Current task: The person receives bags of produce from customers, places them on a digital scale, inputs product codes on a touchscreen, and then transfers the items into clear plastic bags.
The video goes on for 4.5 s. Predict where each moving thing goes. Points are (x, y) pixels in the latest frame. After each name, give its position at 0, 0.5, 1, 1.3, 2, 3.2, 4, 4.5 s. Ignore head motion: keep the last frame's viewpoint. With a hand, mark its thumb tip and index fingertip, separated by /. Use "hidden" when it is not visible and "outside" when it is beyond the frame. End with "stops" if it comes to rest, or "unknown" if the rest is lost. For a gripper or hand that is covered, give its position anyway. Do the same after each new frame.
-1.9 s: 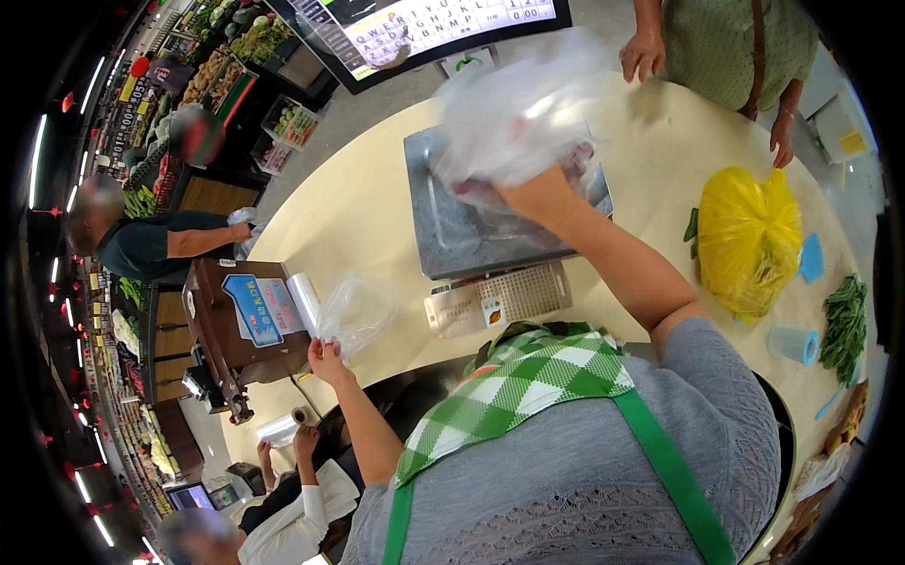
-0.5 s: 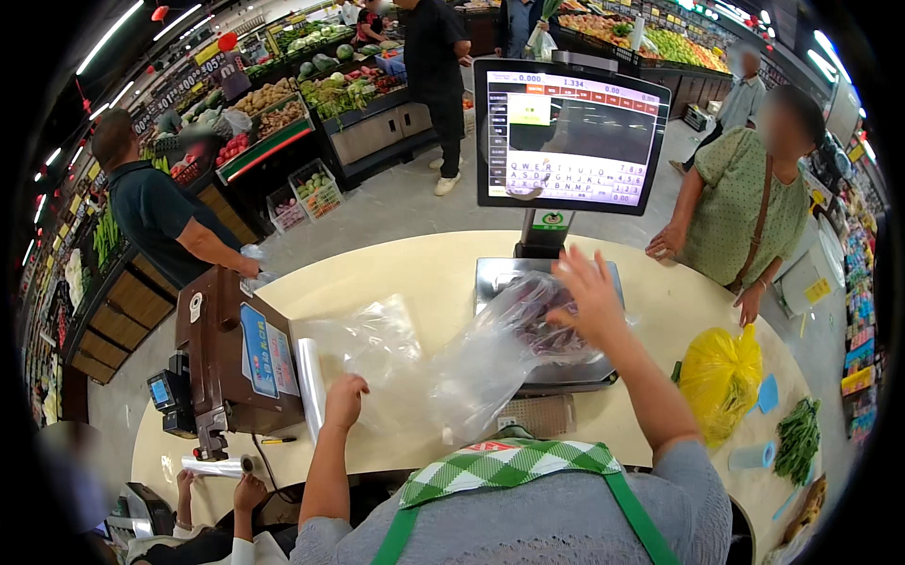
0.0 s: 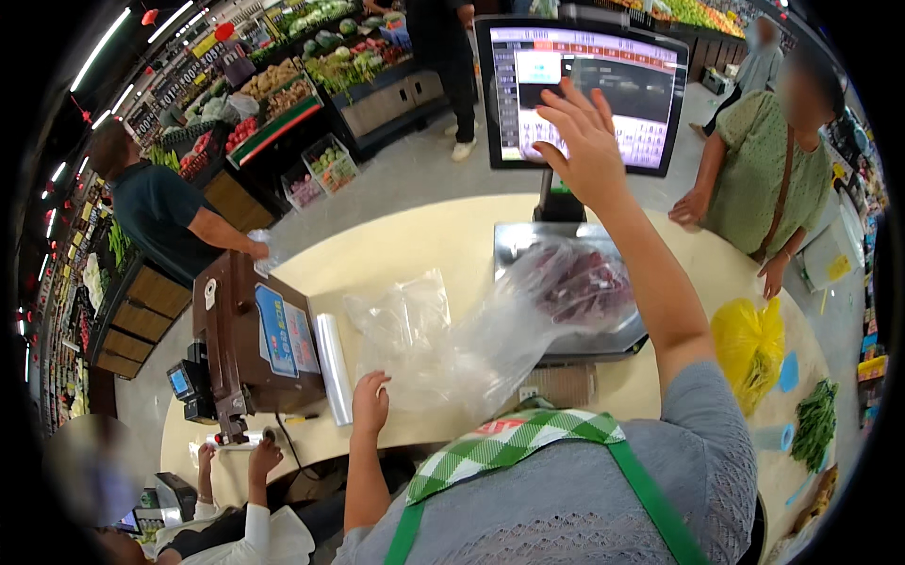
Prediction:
clear bag of purple produce: (566, 292) (566, 292) (579, 292) (573, 303) (396, 369) (249, 419) (290, 427) (625, 297)
left hand: (383, 389)/(388, 378) (465, 291)/(482, 266) (548, 348)/(554, 346) (548, 341)/(550, 347) (398, 353)/(400, 350) (234, 407)/(231, 405) (332, 396)/(328, 387) (310, 364)/(285, 329)
right hand: (546, 143)/(551, 112) (667, 327)/(674, 317) (630, 356)/(634, 353) (637, 322)/(644, 315) (460, 377)/(445, 358) (416, 405)/(414, 395) (368, 417)/(357, 389) (698, 284)/(704, 269)

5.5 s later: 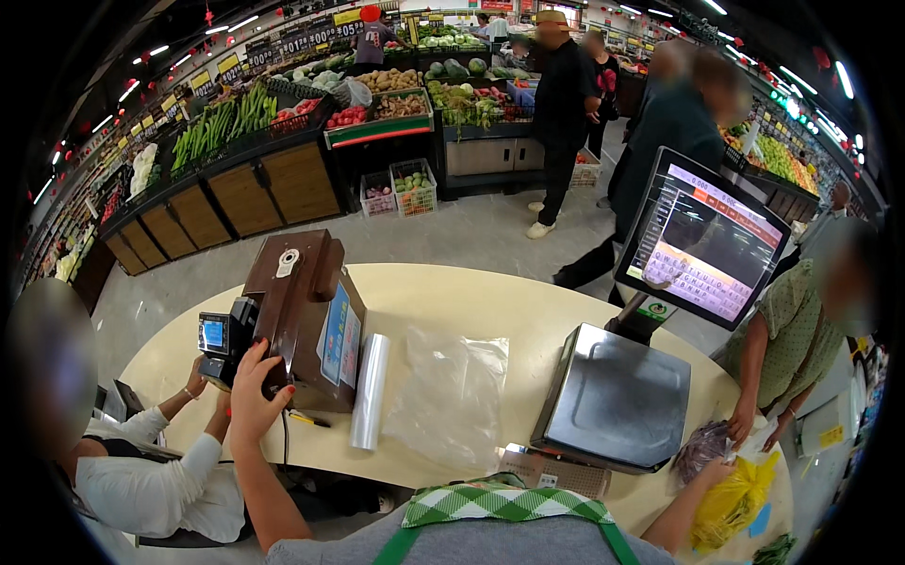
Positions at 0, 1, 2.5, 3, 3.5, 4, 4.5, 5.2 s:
clear bag of purple produce: (706, 451) (767, 534) stops
left hand: (288, 393)/(276, 361) (303, 411)/(297, 378) (291, 396)/(280, 370) (269, 399)/(265, 392) (248, 407)/(250, 402) (242, 407)/(240, 397) (239, 406)/(236, 390) (239, 403)/(237, 387)
right hand: (722, 457)/(732, 454) (483, 438)/(481, 418) (472, 458)/(471, 432) (482, 455)/(476, 436) stops

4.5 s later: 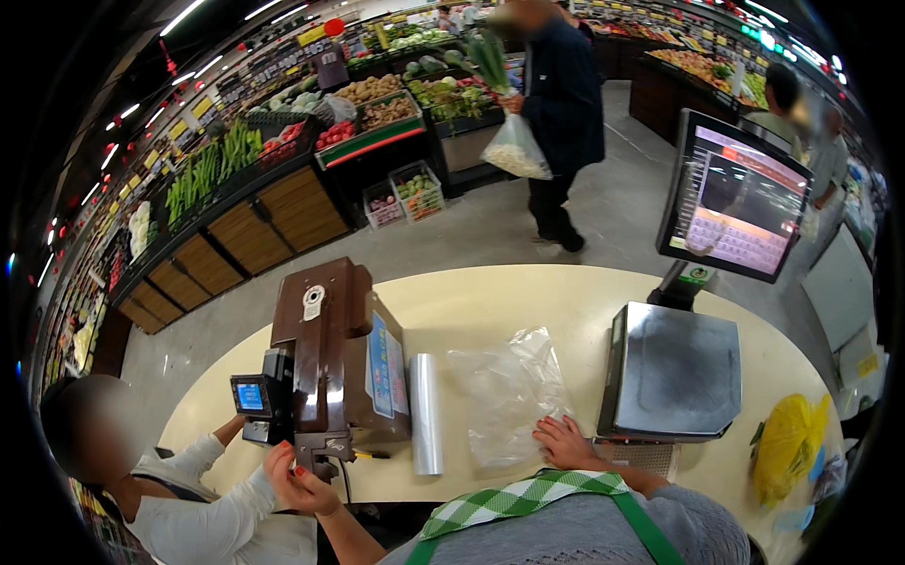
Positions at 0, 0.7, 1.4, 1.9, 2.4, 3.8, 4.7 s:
left hand: (295, 468)/(287, 452) (294, 464)/(288, 449) (295, 463)/(294, 451) (296, 464)/(296, 452) (298, 464)/(298, 453) (300, 467)/(304, 458) (303, 466)/(305, 457)

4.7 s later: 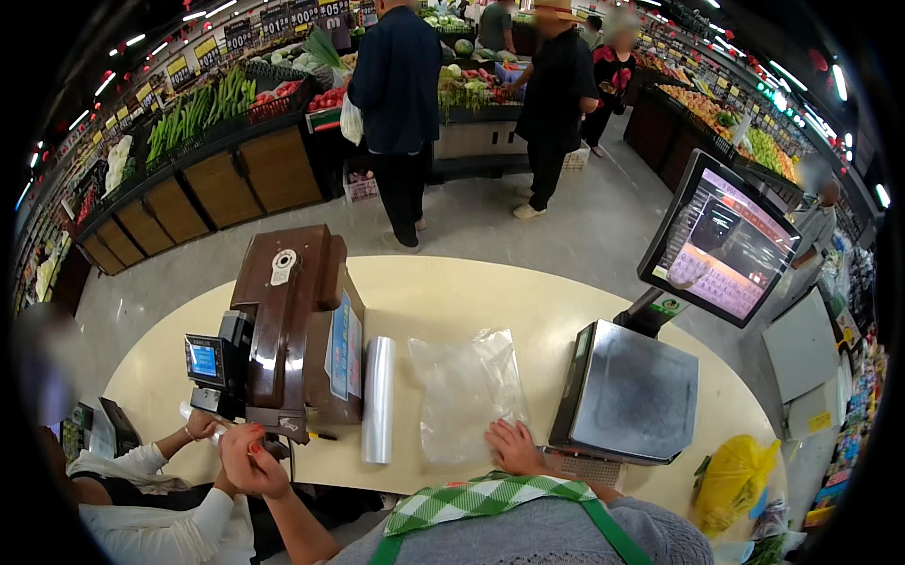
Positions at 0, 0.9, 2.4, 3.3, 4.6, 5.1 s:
left hand: (253, 441)/(257, 432) (245, 436)/(251, 425) (278, 417)/(275, 417) (286, 417)/(281, 415) (283, 420)/(279, 422) (286, 422)/(281, 415)

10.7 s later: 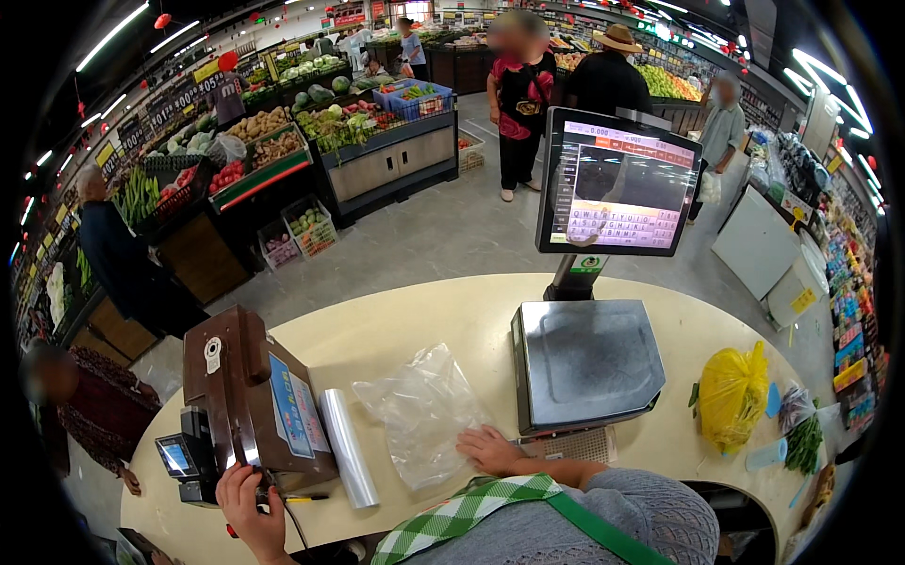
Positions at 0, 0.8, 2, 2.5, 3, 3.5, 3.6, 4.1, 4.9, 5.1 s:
left hand: (269, 493)/(260, 488) (269, 492)/(263, 490) (426, 472)/(412, 454) (429, 476)/(417, 459) (430, 475)/(418, 456) (432, 472)/(418, 454) (432, 472)/(418, 454) (433, 474)/(418, 455) (433, 474)/(420, 456) (425, 481)/(413, 462)
right hand: (474, 462)/(459, 446) (475, 460)/(463, 446) (479, 448)/(464, 432) (478, 436)/(469, 428) (481, 440)/(471, 427) (481, 438)/(471, 424) (480, 441)/(471, 425) (485, 443)/(469, 430) (490, 448)/(473, 435) (482, 458)/(465, 443)

